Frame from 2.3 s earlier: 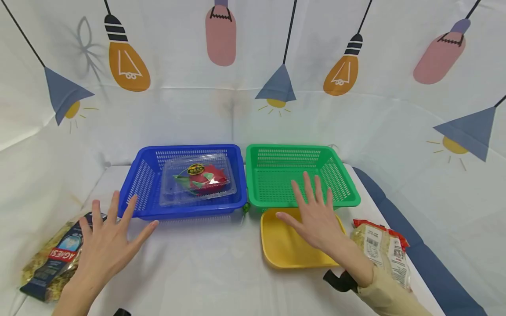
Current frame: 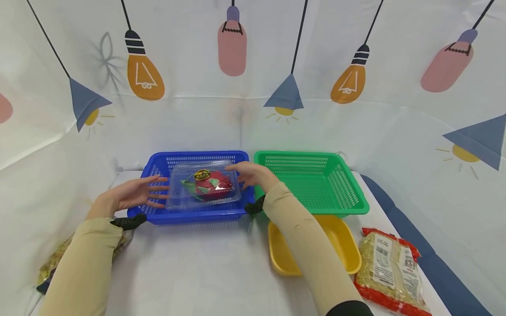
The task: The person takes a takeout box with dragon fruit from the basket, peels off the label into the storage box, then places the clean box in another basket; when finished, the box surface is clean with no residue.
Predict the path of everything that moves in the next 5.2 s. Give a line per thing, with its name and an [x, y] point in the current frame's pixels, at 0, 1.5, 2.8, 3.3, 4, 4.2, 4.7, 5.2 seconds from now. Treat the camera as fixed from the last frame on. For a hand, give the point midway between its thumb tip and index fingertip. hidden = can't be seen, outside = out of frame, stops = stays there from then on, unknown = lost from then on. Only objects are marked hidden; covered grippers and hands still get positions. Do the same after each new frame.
right hand: [229, 169] [227, 172] [227, 173] [228, 175] [233, 172] [235, 171] [239, 175] [244, 187]

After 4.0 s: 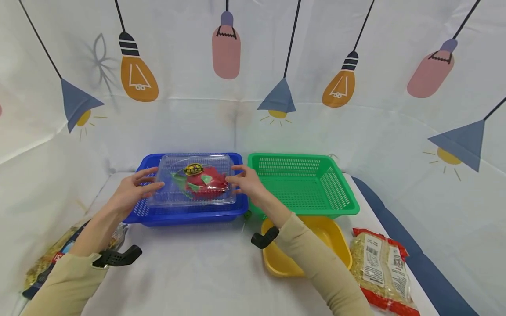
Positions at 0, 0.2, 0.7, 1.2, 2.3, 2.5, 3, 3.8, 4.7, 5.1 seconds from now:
clear plastic box with dragon fruit: [195, 180] [196, 179] [198, 183] [199, 196] [195, 234] [195, 242] [194, 258] [195, 265] stops
black and yellow label sticker: [194, 169] [194, 167] [196, 171] [197, 184] [194, 223] [193, 230] [193, 246] [193, 256] stops
left hand: [157, 176] [157, 175] [155, 177] [154, 188] [153, 223] [154, 229] [154, 247] [156, 258] [159, 252] [159, 251]
right hand: [227, 173] [229, 172] [233, 176] [238, 188] [237, 223] [238, 229] [237, 244] [233, 256] [232, 254] [230, 245]

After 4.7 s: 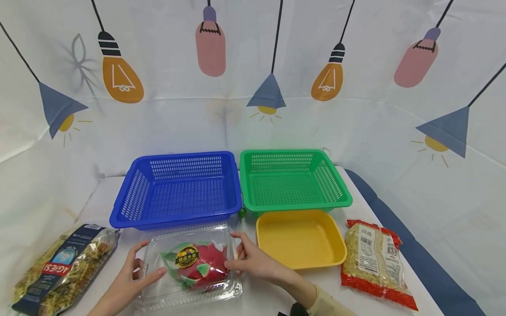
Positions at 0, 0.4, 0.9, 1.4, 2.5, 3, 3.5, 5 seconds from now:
black and yellow label sticker: [187, 256] [187, 256] [188, 253] [188, 253] [188, 254] [188, 253] [195, 255] [254, 234]
right hand: [226, 253] [224, 244] [194, 251] [189, 251] [189, 250] [189, 251] [200, 253] [258, 238]

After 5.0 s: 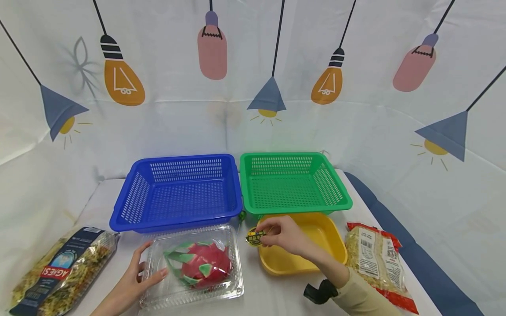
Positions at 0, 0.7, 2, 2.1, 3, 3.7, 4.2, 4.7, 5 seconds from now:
black and yellow label sticker: [255, 237] [269, 238] [272, 243] [271, 243] [275, 245] stops
right hand: [259, 241] [274, 240] [275, 247] [275, 247] [287, 246] [241, 243] [226, 243] [229, 244] [233, 247]

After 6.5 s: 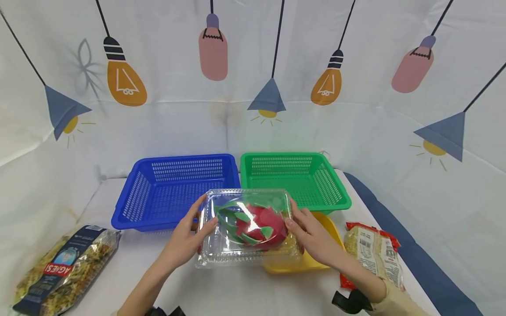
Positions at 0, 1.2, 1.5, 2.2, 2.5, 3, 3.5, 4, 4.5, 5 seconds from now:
clear plastic box with dragon fruit: [248, 226] [271, 190] [274, 185] [280, 179] [282, 180] [286, 185] stops
left hand: [211, 209] [237, 174] [240, 170] [248, 163] [252, 167] [259, 174] [263, 183] stops
right hand: [289, 213] [304, 178] [306, 173] [309, 165] [311, 167] [313, 173] [316, 181] stops

